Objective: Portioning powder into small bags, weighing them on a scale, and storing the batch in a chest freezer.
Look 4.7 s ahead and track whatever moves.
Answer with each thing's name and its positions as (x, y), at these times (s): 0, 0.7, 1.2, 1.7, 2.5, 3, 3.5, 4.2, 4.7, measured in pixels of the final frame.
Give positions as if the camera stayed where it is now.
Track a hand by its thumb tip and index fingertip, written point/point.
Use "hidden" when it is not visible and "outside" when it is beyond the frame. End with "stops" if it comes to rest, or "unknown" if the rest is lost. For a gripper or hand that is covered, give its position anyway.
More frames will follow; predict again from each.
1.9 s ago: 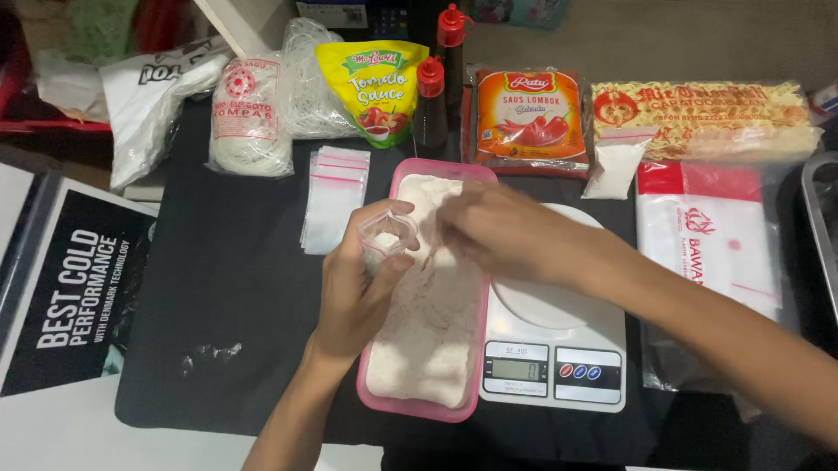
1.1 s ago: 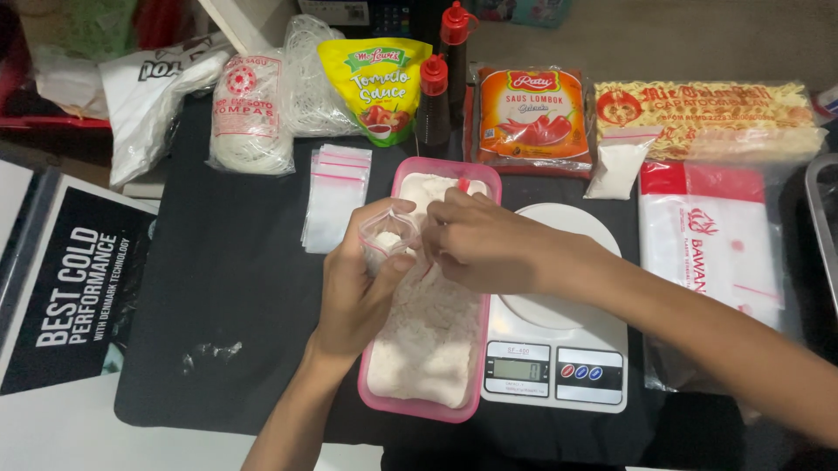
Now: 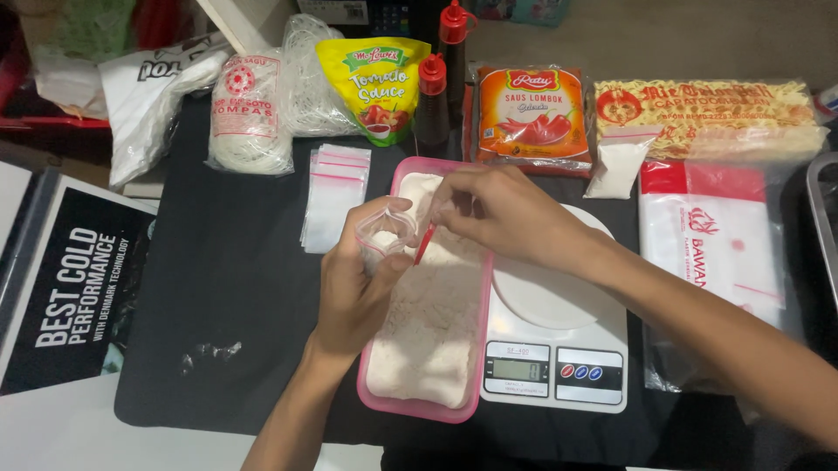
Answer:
small zip bag of white powder: (388, 237) (387, 237) (385, 238) (385, 238) (395, 244) (414, 248) (428, 254) (425, 260) (409, 247)
red plastic spoon: (426, 242) (448, 220) (446, 221) (447, 224) (448, 228) (464, 206) (467, 215) (452, 230) (410, 235)
left hand: (410, 258)/(398, 205) (412, 258)/(405, 204) (411, 259)/(401, 205) (409, 257)/(402, 204) (430, 257)/(415, 202) (448, 265)/(435, 211) (455, 279)/(438, 221) (460, 270)/(449, 218) (437, 257)/(434, 223)
right hand: (442, 220)/(444, 216) (472, 192)/(463, 194) (464, 204)/(459, 200) (479, 215)/(472, 206) (461, 215)/(454, 214) (487, 177)/(481, 186) (495, 183)/(482, 191) (476, 199)/(464, 206) (472, 231)/(431, 238)

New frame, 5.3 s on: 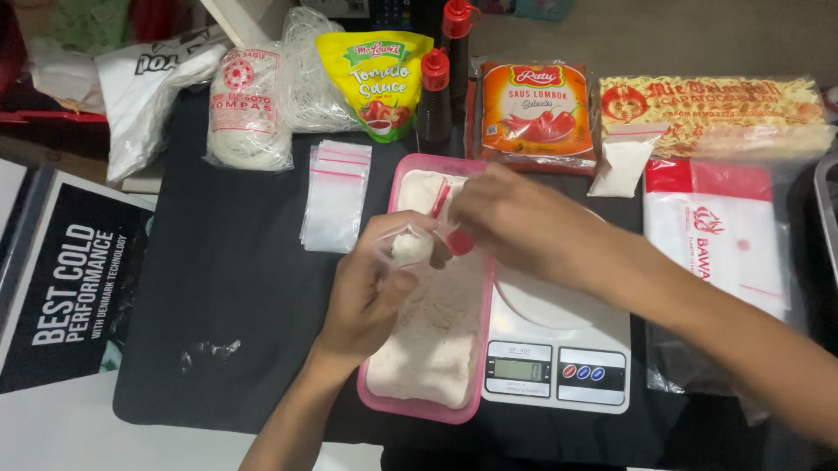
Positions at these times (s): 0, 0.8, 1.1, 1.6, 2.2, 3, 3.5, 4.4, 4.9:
small zip bag of white powder: (407, 247) (427, 230) (421, 222) (431, 233) (435, 236) (436, 242) (435, 248) (558, 251) (578, 263)
left hand: (411, 272)/(431, 226) (402, 255)/(403, 202) (403, 235)/(406, 242) (405, 234)/(416, 233) (411, 237)/(414, 231) (409, 233)/(416, 239) (412, 241)/(418, 238) (423, 238)/(430, 214) (421, 222)/(425, 210)
right hand: (456, 232)/(460, 238) (447, 251)/(437, 242) (447, 238)/(438, 233) (447, 228)/(450, 227) (452, 226)/(449, 229) (460, 229)/(447, 220) (448, 241)/(442, 241) (584, 237)/(578, 229) (597, 229)/(592, 230)

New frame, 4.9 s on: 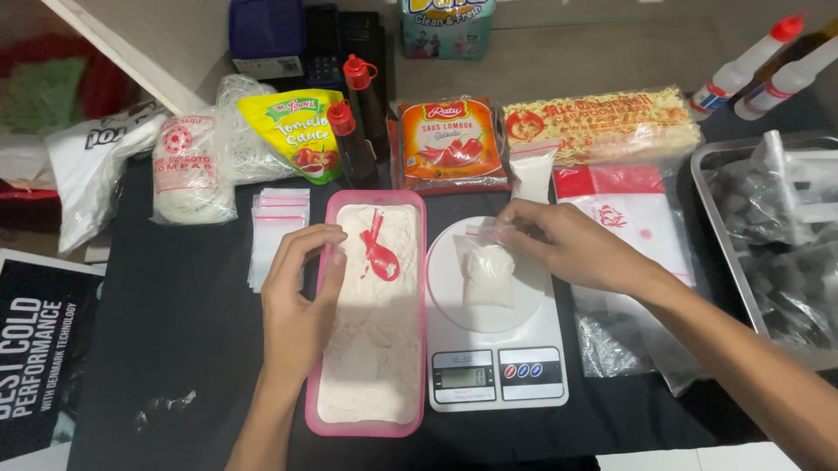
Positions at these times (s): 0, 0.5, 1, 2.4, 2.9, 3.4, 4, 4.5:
pink rectangular tub of powder: (369, 311) (369, 311) (369, 311) (370, 312) (351, 319) (190, 332) (167, 326) (171, 328)
left hand: (340, 250)/(344, 239) (335, 250)/(341, 239) (330, 249)/(330, 234) (326, 266)/(326, 251) (295, 267)/(316, 265) (134, 283)/(145, 258) (120, 283)/(129, 264) (130, 285)/(136, 265)
right hand: (503, 237)/(502, 238) (503, 227)/(499, 231) (513, 216)/(510, 197) (424, 312)/(446, 323) (395, 320)/(438, 340) (240, 340)/(283, 357) (199, 333)/(234, 347) (197, 339)/(235, 353)

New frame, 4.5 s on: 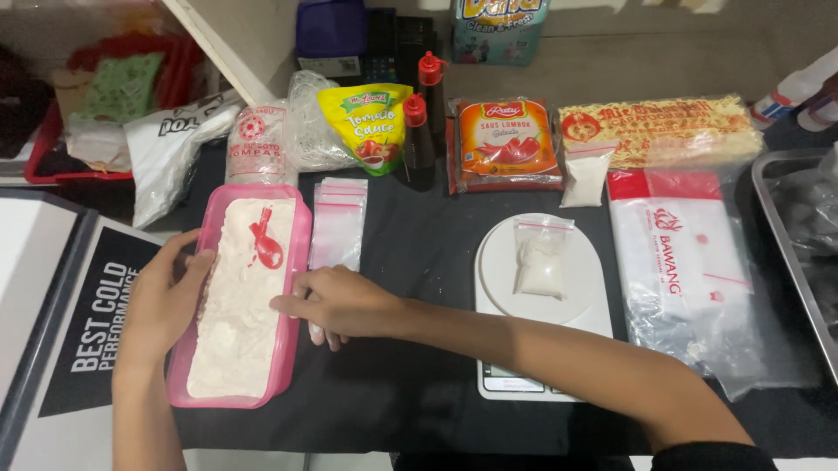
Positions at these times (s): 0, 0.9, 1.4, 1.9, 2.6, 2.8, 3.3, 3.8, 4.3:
small zip bag of white powder: (541, 260) (541, 260) (543, 260) (554, 223) (538, 185) (536, 185) (532, 192) (530, 197) (564, 182)
left hand: (208, 255)/(211, 238) (353, 270)/(360, 250) (438, 261)/(446, 245) stops
right hand: (273, 305)/(302, 322) (546, 204)/(547, 211) (559, 219)/(558, 224) (573, 195)/(573, 211) (552, 170)/(557, 180) (550, 165)/(554, 171) (551, 179)/(542, 173) (541, 200)/(540, 201) (595, 169)/(568, 160)

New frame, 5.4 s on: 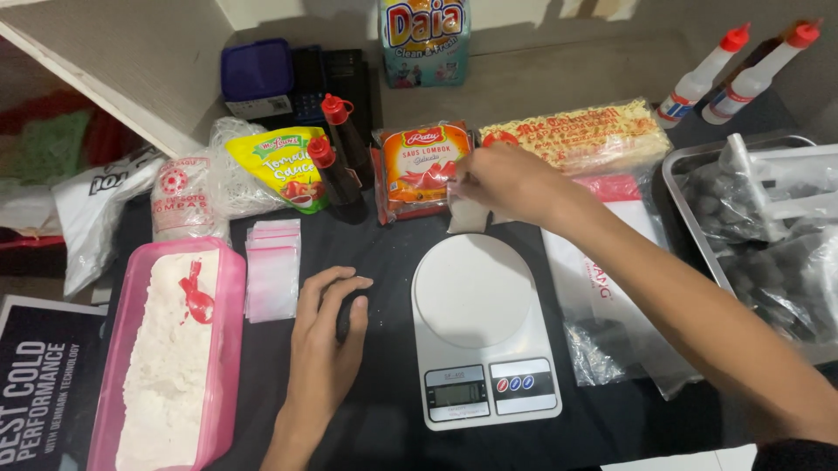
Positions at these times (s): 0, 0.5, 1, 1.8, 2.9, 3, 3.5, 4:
metal tray of filled plastic bags: (769, 251) (769, 251) (769, 251) (769, 251) (807, 272) (816, 277) (834, 304) (758, 306)
left hand: (358, 301)/(367, 284) (359, 299)/(367, 282) (418, 306)/(428, 284) (755, 284)/(675, 226) (751, 283)/(700, 229) (768, 284)/(703, 230) (797, 311)/(706, 236) (701, 295)/(629, 241)
right hand: (454, 188)/(457, 194) (476, 186)/(480, 178) (612, 267)/(585, 227) outside outside outside outside outside

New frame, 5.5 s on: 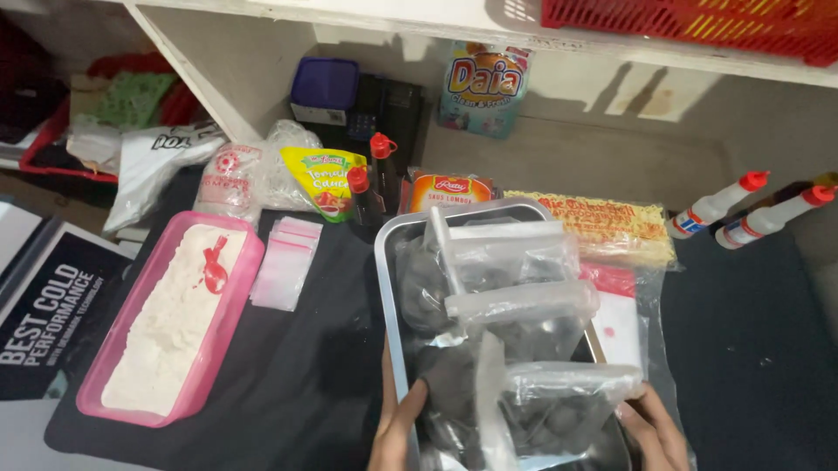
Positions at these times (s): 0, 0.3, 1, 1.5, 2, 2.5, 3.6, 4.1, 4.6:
metal tray of filled plastic bags: (501, 347) (496, 364) (497, 373) (485, 388) (471, 395) (475, 389) (385, 411) (439, 398) (450, 388)
left hand: (419, 377)/(394, 330) (407, 380)/(392, 329) (407, 373)/(395, 325) (397, 393)/(389, 335) (386, 393)/(379, 334) (392, 375)/(389, 323) (290, 407)/(309, 351) (359, 384)/(361, 333) (370, 377)/(375, 321)
right hand: (621, 408)/(613, 384) (595, 366)/(597, 350) (576, 354)/(559, 334) (565, 360)/(548, 342) (553, 363)/(540, 349) (550, 370)/(538, 349) (462, 411)/(465, 417) (518, 380)/(524, 400) (530, 372)/(519, 349)

